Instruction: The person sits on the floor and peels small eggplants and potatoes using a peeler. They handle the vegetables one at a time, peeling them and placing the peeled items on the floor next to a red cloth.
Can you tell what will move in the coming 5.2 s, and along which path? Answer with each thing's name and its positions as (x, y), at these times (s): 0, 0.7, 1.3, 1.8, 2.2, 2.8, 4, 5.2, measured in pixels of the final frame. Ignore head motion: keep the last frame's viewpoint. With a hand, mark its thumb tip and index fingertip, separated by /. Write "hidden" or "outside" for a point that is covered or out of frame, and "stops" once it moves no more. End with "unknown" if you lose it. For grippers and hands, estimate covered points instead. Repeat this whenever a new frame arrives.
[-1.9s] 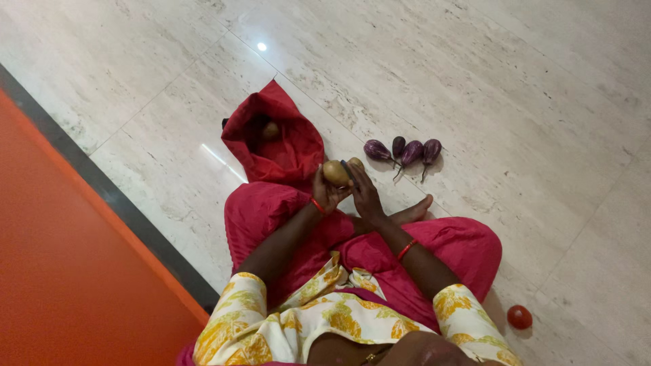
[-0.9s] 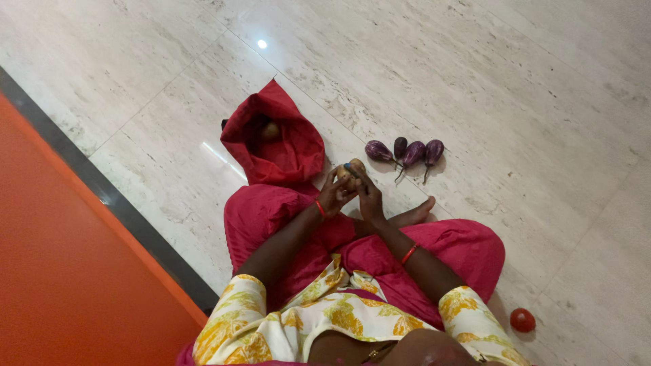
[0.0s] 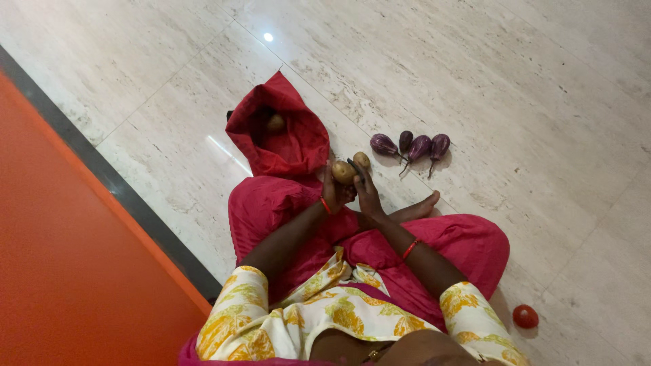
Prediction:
large oval potato: (344, 172) (359, 188) (354, 173) (340, 168) (349, 192) (355, 187) (343, 178) (350, 190)
dark blue scrubbing cloth: (354, 167) (357, 171) (362, 166) (350, 170) (354, 178) (367, 171) (350, 171) (357, 189)
left hand: (324, 161)/(354, 179) (355, 174)/(362, 175) (345, 164)/(355, 167) (343, 164)/(338, 159) (344, 168)/(357, 170) (351, 174)/(359, 174) (330, 165)/(347, 170) (357, 182)/(359, 176)
right hand: (356, 177)/(355, 163) (365, 174)/(354, 168) (368, 169)/(361, 159) (346, 191)/(350, 168) (351, 180)/(351, 165) (360, 167)/(356, 163) (349, 177)/(348, 161) (349, 188)/(346, 183)

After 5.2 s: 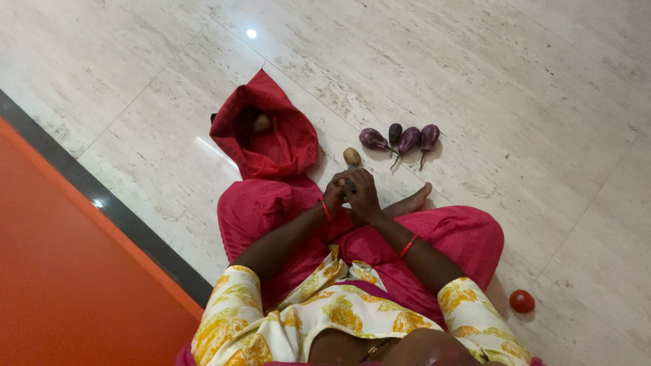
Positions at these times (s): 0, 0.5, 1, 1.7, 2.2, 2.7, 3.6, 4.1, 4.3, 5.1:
large oval potato: (344, 186) (345, 172) (340, 171) (344, 172) (338, 164) (342, 174) (337, 172) (336, 169) (339, 163) (346, 179)
dark blue scrubbing cloth: (350, 185) (361, 162) (346, 170) (342, 157) (353, 161) (344, 162) (345, 165) (344, 169) (357, 160) (344, 158)
left hand: (351, 178)/(352, 172) (328, 164)/(347, 162) (330, 161)/(335, 157) (331, 163)/(347, 164) (318, 157)/(336, 153) (332, 163)/(339, 159) (327, 163)/(347, 161) (320, 159)/(346, 161) (316, 155)/(347, 160) (344, 169)/(346, 165)
right hand: (342, 184)/(339, 179) (360, 160)/(355, 156) (349, 171)/(344, 159) (348, 172)/(344, 157) (346, 168)/(350, 149) (345, 178)/(342, 162) (336, 186)/(341, 160) (335, 181)/(342, 157) (347, 169)/(354, 149) (351, 174)/(344, 162)

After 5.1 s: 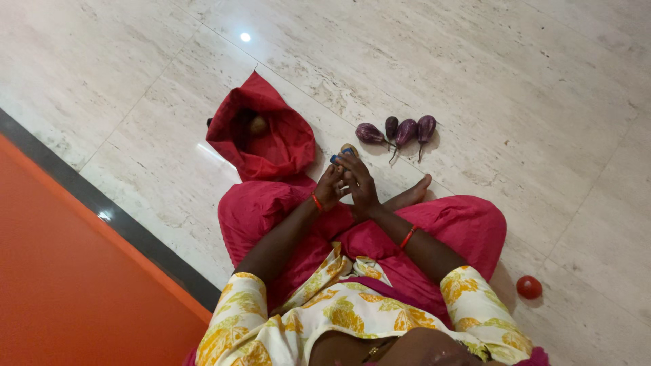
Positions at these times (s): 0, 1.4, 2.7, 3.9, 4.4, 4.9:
large oval potato: (344, 178) (344, 171) (346, 169) (347, 174) (342, 154) (340, 133)
dark blue scrubbing cloth: (339, 157) (343, 157) (355, 156) (354, 163) (360, 177) (412, 151)
left hand: (340, 168)/(342, 163) (329, 162)/(335, 156) (333, 168)/(340, 158) (352, 188)/(339, 164) (351, 173)/(333, 141) (351, 142)/(343, 120)
right hand: (347, 172)/(339, 161) (354, 159)/(344, 154) (363, 155)/(351, 151) (365, 164)/(352, 156) (363, 176)/(361, 165) (419, 149)/(418, 132)

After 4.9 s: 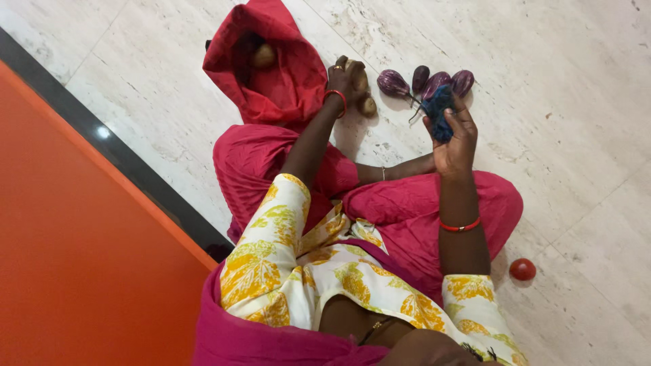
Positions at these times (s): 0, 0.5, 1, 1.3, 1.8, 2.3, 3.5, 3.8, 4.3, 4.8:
medium potato: (263, 55) (263, 55) (285, 61) (298, 64) (318, 70) hidden (378, 145) (386, 140) (380, 138) (375, 130)
dark blue scrubbing cloth: (438, 112) (432, 110) (425, 109) (415, 109) (404, 112) (367, 135) (361, 140) (370, 142) (369, 149) (373, 144)
red cloth bag: (267, 65) (267, 65) (267, 65) (267, 65) (267, 65) (267, 65) (258, 67) (252, 71) (262, 67) (262, 67)
left hand: (365, 91)/(361, 64) (330, 54)/(317, 53) (275, 48)/(263, 44) (283, 68)/(271, 38) (326, 75)/(317, 68) (357, 119)/(380, 127) (317, 117)/(298, 84) (299, 107)/(277, 90) (367, 130)/(371, 122) (367, 127)/(368, 113)
right hand: (447, 111)/(450, 91) (462, 106)/(444, 94) (436, 104)/(429, 99) (426, 103)/(417, 98) (409, 114)/(402, 98) (360, 154)/(366, 128) (378, 134)/(365, 127) (393, 124)/(373, 127) (389, 119)/(375, 125) (386, 117)/(382, 119)

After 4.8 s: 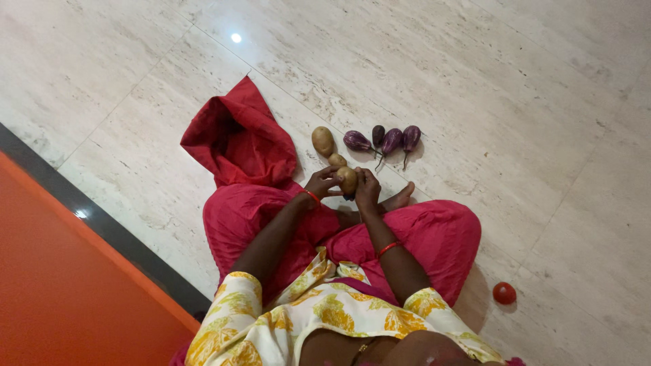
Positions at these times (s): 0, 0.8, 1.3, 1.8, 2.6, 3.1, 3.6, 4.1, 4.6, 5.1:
medium potato: (347, 180) (331, 181) (334, 181) (329, 168) (343, 178) (355, 187) (340, 185) (336, 180) (339, 175) (345, 181)
dark blue scrubbing cloth: (350, 194) (334, 166) (341, 172) (341, 166) (348, 174) (364, 172) (345, 180) (341, 170) (344, 180) (355, 171)
left hand: (342, 179)/(342, 167) (327, 164)/(335, 169) (323, 165)/(340, 177) (319, 161)/(334, 161) (334, 171)/(343, 180) (351, 181)/(351, 179) (333, 177)/(346, 179) (326, 170)/(342, 177) (331, 168)/(342, 172) (336, 172)/(354, 183)
right hand: (359, 169)/(356, 172) (330, 180)/(330, 165) (337, 171)/(336, 161) (333, 177)/(339, 158) (339, 177)/(342, 166) (362, 172)/(364, 162) (338, 181)/(335, 173) (347, 173)/(340, 166) (333, 180)/(340, 162) (363, 166)/(353, 175)

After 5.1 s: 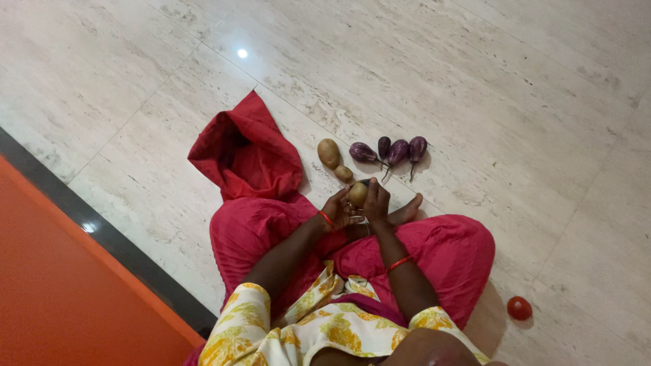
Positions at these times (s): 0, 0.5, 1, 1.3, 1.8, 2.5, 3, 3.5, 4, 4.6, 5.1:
medium potato: (357, 194) (362, 194) (351, 187) (343, 188) (353, 193) (352, 189) (361, 190) (363, 194) (341, 181) (346, 194) (344, 185)
dark blue scrubbing cloth: (366, 184) (368, 181) (360, 184) (351, 182) (361, 196) (362, 183) (373, 187) (379, 187) (354, 184) (361, 191) (356, 189)
left hand: (348, 186)/(366, 196) (355, 197)/(353, 185) (350, 185)/(346, 180) (344, 176)/(342, 180) (356, 197)/(354, 175) (343, 182)/(362, 191) (354, 184)/(358, 186) (368, 203)/(358, 179) (344, 175)/(335, 178) (350, 186)/(350, 182) (338, 177)/(332, 169)
right hand: (374, 179)/(364, 188) (378, 173)/(374, 182) (360, 190)/(363, 178) (351, 199)/(351, 178) (345, 198)/(356, 185) (366, 183)/(356, 181) (385, 176)/(374, 191) (382, 175)/(372, 187) (352, 187)/(350, 177) (356, 184)/(344, 183) (361, 178)/(350, 179)

